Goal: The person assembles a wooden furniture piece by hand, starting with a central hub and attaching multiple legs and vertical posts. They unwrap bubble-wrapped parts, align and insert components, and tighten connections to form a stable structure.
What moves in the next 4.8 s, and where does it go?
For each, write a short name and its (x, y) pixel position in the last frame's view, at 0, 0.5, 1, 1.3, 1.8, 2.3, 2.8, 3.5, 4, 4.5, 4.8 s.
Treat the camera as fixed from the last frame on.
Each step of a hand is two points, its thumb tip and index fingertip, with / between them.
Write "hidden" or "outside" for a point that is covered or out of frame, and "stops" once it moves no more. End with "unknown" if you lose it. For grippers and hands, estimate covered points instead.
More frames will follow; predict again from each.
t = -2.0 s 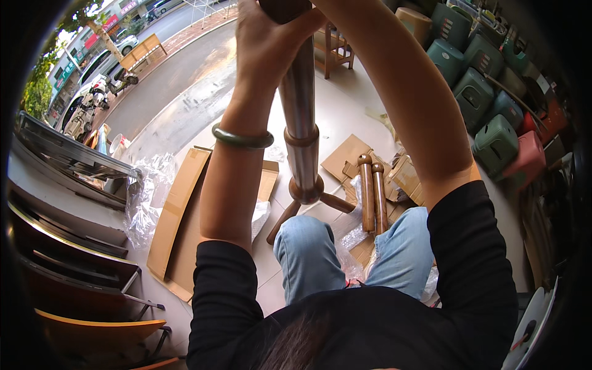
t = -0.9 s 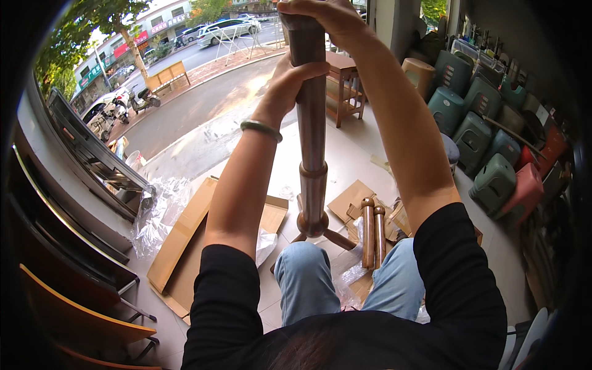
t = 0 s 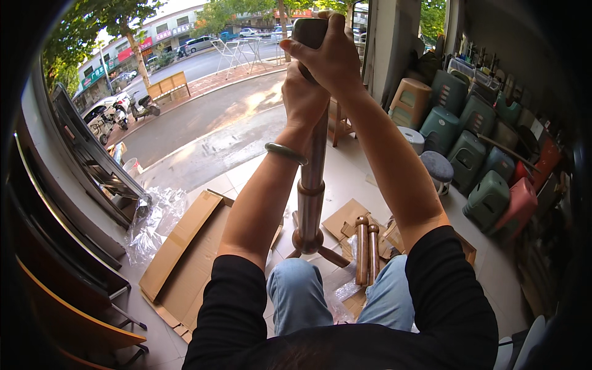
left hand: (338, 78)/(313, 69) (290, 40)/(293, 37) (314, 32)/(311, 18) (321, 39)/(305, 29) (330, 46)/(309, 36) (288, 26)/(317, 29) (278, 33)/(313, 43) (324, 98)/(324, 86) (335, 86)/(304, 77) (334, 91)/(315, 76) (333, 98)/(323, 78)
right hand: (284, 44)/(326, 17) (279, 45)/(319, 21) (300, 96)/(294, 82) (286, 89)/(298, 80) (287, 109)/(307, 96) (296, 109)/(317, 87) (300, 25)/(292, 15) (310, 24)/(296, 16) (307, 26)/(295, 23) (318, 20)/(297, 21) (306, 19)/(296, 21)

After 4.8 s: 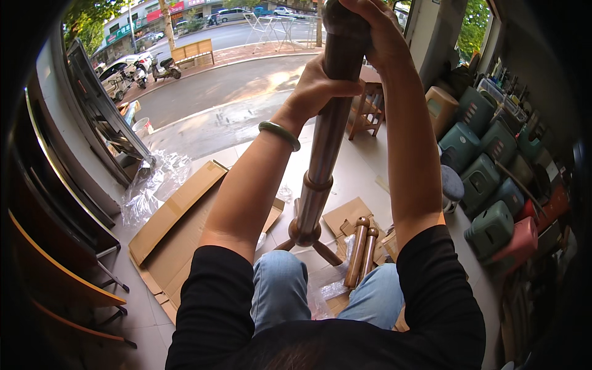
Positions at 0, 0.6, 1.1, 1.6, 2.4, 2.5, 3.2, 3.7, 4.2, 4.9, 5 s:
long dark wooden post of a tripod stand: (334, 106) (333, 111) (334, 110) (335, 108) (331, 113) (322, 119) (296, 132) (322, 130) stops
left hand: (361, 90)/(354, 67) (355, 86)/(324, 63) (358, 90)/(332, 63) (362, 91)/(338, 64) (359, 106)/(346, 91) (341, 141)/(329, 131) (318, 166)/(301, 151) (311, 171)/(299, 153) outside outside (395, 365)/(386, 366)
right hand: outside (343, 6)/outside (337, 5)/outside (337, 3)/outside (339, 82)/(368, 62) (381, 146)/(387, 133) (411, 256)/(410, 257) (407, 258)/(406, 257) (411, 269)/(412, 270) (403, 282)/(405, 281) (397, 285)/(399, 283)

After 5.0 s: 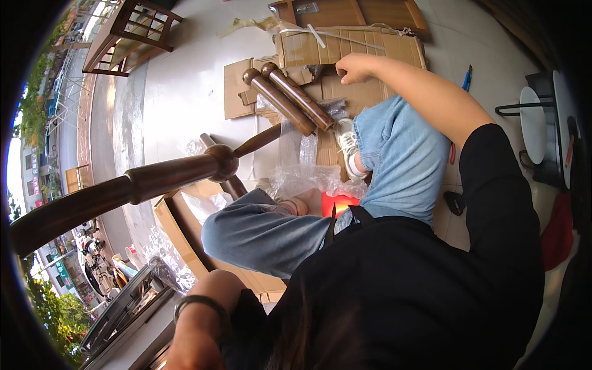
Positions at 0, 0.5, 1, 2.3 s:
bubble-wrapped wooden part: (333, 109) (333, 109) (346, 112) (207, 142)
left hand: outside (257, 170)/(249, 149) (258, 170)/(251, 148) (262, 143)/(238, 121)
right hand: (343, 84)/(344, 78) (342, 109)/(328, 94) (360, 118)/(353, 113) (241, 128)/(238, 118)

